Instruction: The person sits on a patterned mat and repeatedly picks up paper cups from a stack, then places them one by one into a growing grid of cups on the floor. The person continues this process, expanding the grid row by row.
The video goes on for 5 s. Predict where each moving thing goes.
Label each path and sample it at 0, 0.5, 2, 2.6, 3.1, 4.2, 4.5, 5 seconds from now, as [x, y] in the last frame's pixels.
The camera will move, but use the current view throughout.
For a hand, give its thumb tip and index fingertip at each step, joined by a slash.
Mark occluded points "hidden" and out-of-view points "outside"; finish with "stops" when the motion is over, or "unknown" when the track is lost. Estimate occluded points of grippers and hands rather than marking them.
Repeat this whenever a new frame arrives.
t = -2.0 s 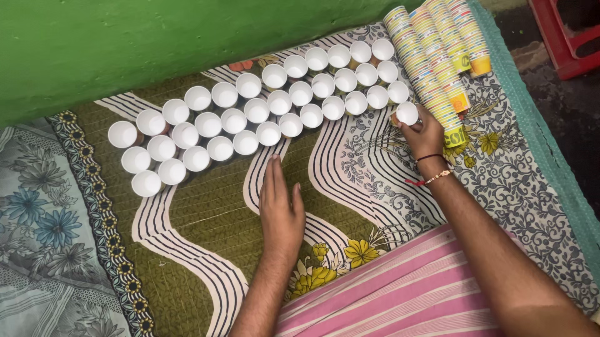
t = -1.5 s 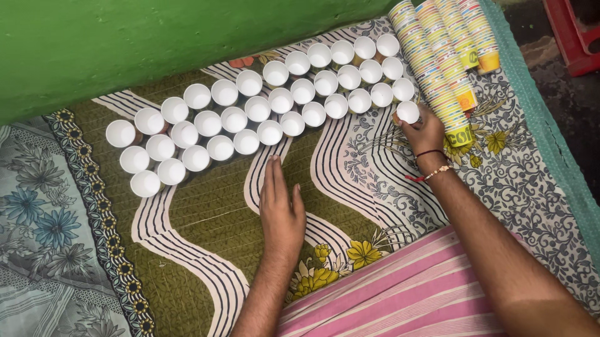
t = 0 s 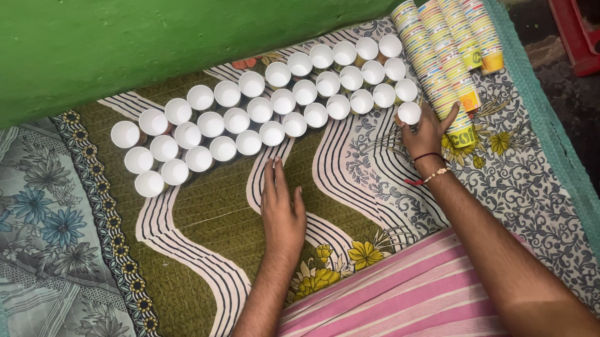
short stack of striped paper cups: [456, 123] [456, 123] [456, 123] [456, 123] [443, 100] [455, 119] [460, 126] [422, 138]
left hand: [298, 190]/[276, 160] [303, 190]/[286, 159] [385, 161]/[378, 126] [386, 153]/[368, 123] [384, 153]/[366, 123] [385, 153]/[366, 124] [386, 153]/[369, 124] [362, 172]/[351, 149]
right hand: [403, 124]/[418, 104] [420, 125]/[425, 112] [471, 132]/[469, 112] [469, 117]/[466, 101] [435, 122]/[435, 88] [447, 135]/[457, 101] [451, 138]/[469, 105] [413, 146]/[432, 111]

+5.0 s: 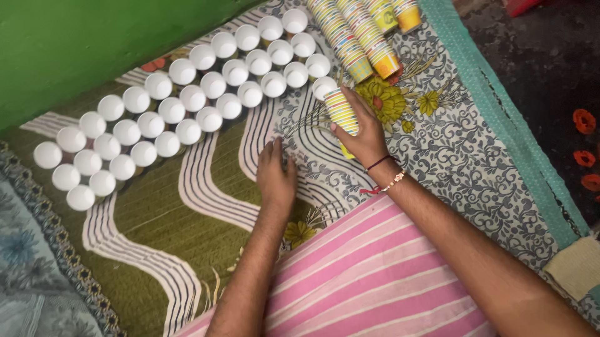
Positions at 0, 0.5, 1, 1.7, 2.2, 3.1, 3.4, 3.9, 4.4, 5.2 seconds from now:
short stack of striped paper cups: [342, 116] [289, 148] [247, 189] [227, 199] [228, 198] [215, 197] [213, 196] stops
orange and green paper cup: hidden hidden hidden hidden hidden hidden hidden [182, 195] [200, 177] [310, 127]
left hand: [292, 158]/[277, 136] [296, 182]/[279, 151] [266, 212]/[225, 181] [245, 226]/[209, 198] [240, 220]/[227, 189] [219, 214]/[206, 183] [219, 213]/[202, 181] [214, 211]/[200, 180] [217, 209]/[200, 177] [226, 206]/[206, 175]
right hand: [332, 126]/[344, 86] [287, 159]/[292, 119] [264, 183]/[257, 153] [246, 166]/[234, 160] [255, 174]/[246, 176] [239, 184]/[235, 175] [234, 170]/[229, 159] [228, 183]/[227, 164] [250, 160]/[250, 143] [320, 126]/[326, 113]

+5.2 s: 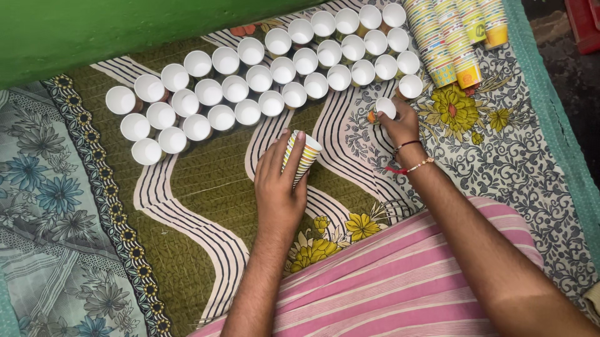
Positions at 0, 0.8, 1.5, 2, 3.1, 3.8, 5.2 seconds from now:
orange and green paper cup: [382, 110] [377, 108] [388, 91] stops
orange and yellow paper cup: hidden hidden hidden hidden hidden [315, 129] [344, 115]
left hand: [307, 172]/[304, 135] [306, 172]/[302, 132] [307, 172]/[304, 133] [310, 172]/[299, 133] [308, 169]/[299, 133] [309, 170]/[300, 133] [299, 168]/[286, 133]
right hand: [379, 114]/[384, 103] [369, 130]/[361, 120] [379, 111]/[373, 106] [361, 109]/[355, 104] [317, 149]/[311, 127] [332, 134]/[325, 118] [354, 120]/[359, 101]

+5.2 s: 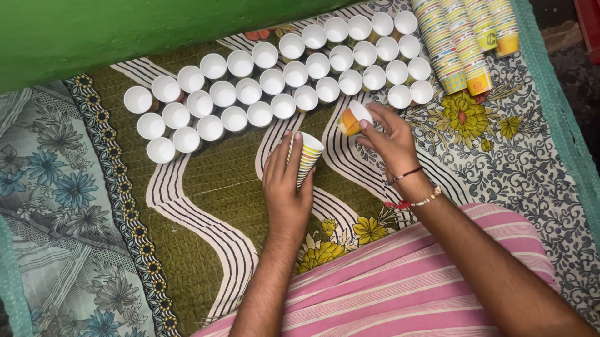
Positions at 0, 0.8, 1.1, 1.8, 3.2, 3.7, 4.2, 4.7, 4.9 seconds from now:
orange and yellow paper cup: [354, 119] [370, 118] [368, 120] [372, 115] [375, 102] stops
lime green paper cup: hidden hidden hidden hidden hidden [314, 147] [318, 148] [352, 119] [362, 117]
right hand: [364, 124]/[369, 106] [371, 128]/[382, 108] [384, 117]/[381, 111] [361, 137]/[355, 129] [314, 155]/[315, 138] [322, 154]/[319, 132] [328, 153]/[321, 130] [355, 128]/[369, 101] [359, 128]/[379, 100]

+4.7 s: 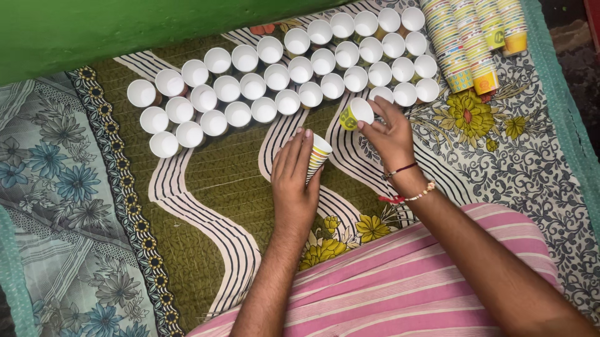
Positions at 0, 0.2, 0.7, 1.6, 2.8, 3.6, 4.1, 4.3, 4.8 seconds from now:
lime green paper cup: hidden hidden hidden hidden hidden [317, 143] [352, 109] [346, 114] [338, 113]
right hand: [360, 124]/[375, 97] [364, 124]/[385, 96] [357, 123]/[371, 94] [358, 115]/[373, 88] [318, 152]/[313, 126] [324, 150]/[318, 125] [351, 118]/[363, 89] [344, 126]/[355, 96] [338, 125]/[344, 95]

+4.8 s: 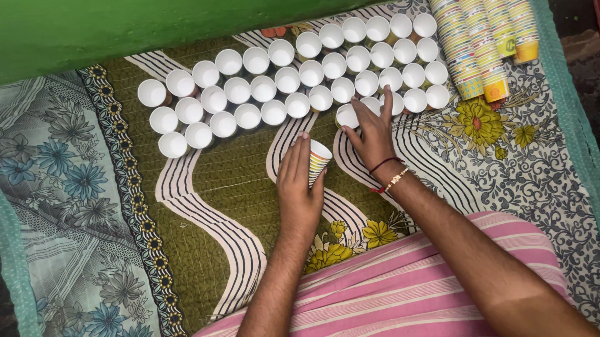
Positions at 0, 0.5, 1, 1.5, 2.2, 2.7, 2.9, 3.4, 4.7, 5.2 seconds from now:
orange patterned paper cup: hidden hidden hidden hidden hidden hidden hidden [320, 151] [326, 149] [340, 128]
right hand: [347, 129]/[354, 99] [345, 128]/[352, 97] [358, 139]/[353, 127] [356, 141]/[349, 130] [359, 133]/[354, 124] [326, 151]/[322, 129] [321, 155]/[318, 138] [325, 156]/[318, 138] [335, 150]/[328, 134] [349, 130]/[349, 109]

